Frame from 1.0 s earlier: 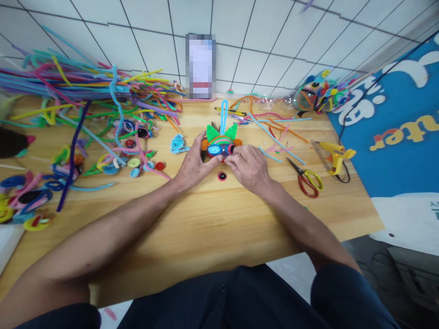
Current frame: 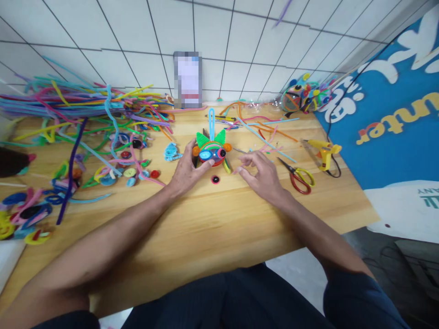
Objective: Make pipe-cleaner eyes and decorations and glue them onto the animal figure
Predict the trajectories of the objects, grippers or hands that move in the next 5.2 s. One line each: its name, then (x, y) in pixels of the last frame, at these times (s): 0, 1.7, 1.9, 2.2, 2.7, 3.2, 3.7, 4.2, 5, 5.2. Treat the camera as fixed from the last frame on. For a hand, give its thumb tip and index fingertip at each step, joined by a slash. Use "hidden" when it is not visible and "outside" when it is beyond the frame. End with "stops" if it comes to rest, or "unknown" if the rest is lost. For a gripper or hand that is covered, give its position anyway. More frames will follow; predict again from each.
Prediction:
yellow hot glue gun: (324, 152) hidden (324, 142) (267, 155) (234, 175) stops
left hand: (214, 162)/(202, 137) (217, 167)/(206, 148) (215, 167)/(209, 150) (215, 168)/(211, 151) stops

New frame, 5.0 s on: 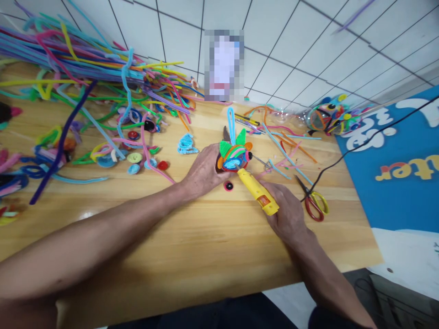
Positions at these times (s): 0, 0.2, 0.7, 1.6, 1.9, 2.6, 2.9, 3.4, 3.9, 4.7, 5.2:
yellow hot glue gun: (259, 192) (258, 191) (262, 191) (328, 185) (346, 184) stops
black and pink pipe-cleaner eye: (228, 186) (228, 186) (228, 186) (228, 186) (228, 186) (232, 191) (243, 172) (238, 164) (236, 163) (232, 162) (232, 162)

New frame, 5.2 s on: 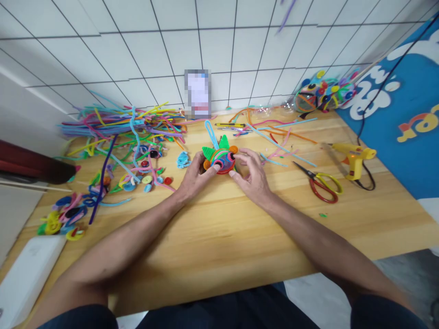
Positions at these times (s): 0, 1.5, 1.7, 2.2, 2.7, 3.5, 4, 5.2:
left hand: (220, 165)/(215, 156) (217, 164)/(215, 158) (217, 163)/(215, 158) (216, 162)/(216, 158) (214, 161)/(215, 154) (208, 164)/(207, 150) (206, 164)/(200, 147) (215, 167)/(214, 160)
right hand: (232, 172)/(232, 156) (231, 172)/(231, 156) (231, 173)/(230, 156) (230, 173)/(231, 156) (231, 174)/(231, 157) (239, 174)/(240, 159) (239, 162)/(238, 152) (230, 164)/(229, 157)

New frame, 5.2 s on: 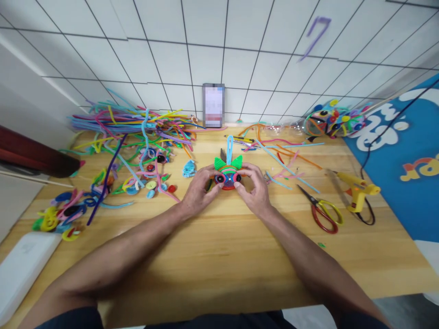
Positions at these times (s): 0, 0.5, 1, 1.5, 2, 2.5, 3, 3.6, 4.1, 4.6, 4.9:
left hand: (222, 183)/(222, 176) (222, 183)/(222, 176) (222, 183)/(221, 176) (222, 184)/(221, 176) (222, 185)/(221, 178) (222, 185)/(221, 176) (223, 185)/(222, 177) (224, 185)/(222, 177) (224, 188)/(220, 175) (205, 171)/(193, 185) (218, 196)/(198, 210)
right hand: (236, 182)/(237, 175) (237, 181)/(237, 174) (236, 181)/(237, 174) (237, 182)/(237, 174) (237, 182)/(237, 175) (237, 182)/(236, 175) (237, 182)/(236, 175) (237, 182)/(236, 175) (237, 184)/(237, 174) (258, 176)/(249, 178) (256, 216)/(263, 231)

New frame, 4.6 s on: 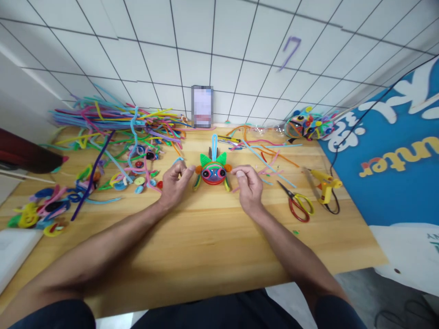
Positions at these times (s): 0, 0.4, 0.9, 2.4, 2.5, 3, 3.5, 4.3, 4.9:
short red pipe-cleaner piece: hidden hidden hidden hidden hidden (238, 195) (239, 203) (243, 199) (259, 167)
left hand: (193, 166)/(181, 180) (204, 188)/(185, 201) (221, 277)/(235, 243) (250, 252)/(237, 247) (250, 250)/(236, 246) (235, 207)/(231, 213) (236, 206)/(236, 217) (236, 205)/(235, 215) (248, 230)/(237, 236)
right hand: (240, 171)/(232, 173) (237, 206)/(244, 219) (209, 222)/(213, 211) (267, 155)/(266, 157) (269, 153)/(267, 155) (243, 201)/(239, 200) (251, 178)/(249, 177) (242, 201)/(240, 200) (247, 182)/(249, 180)

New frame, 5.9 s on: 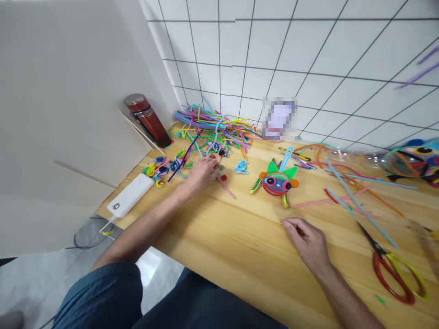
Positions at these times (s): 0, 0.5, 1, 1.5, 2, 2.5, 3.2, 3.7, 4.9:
short pink pipe-cleaner piece: hidden hidden (208, 163) (249, 213) (275, 227) (279, 226) (272, 223) (274, 223) (278, 226)
right hand: (285, 222)/(283, 227) (284, 221)/(282, 225) (284, 221)/(282, 225) (271, 229)/(270, 220) (282, 225)/(280, 228) (290, 226)/(286, 223) (284, 223)/(278, 219) (281, 225)/(276, 221) (284, 225)/(283, 217)

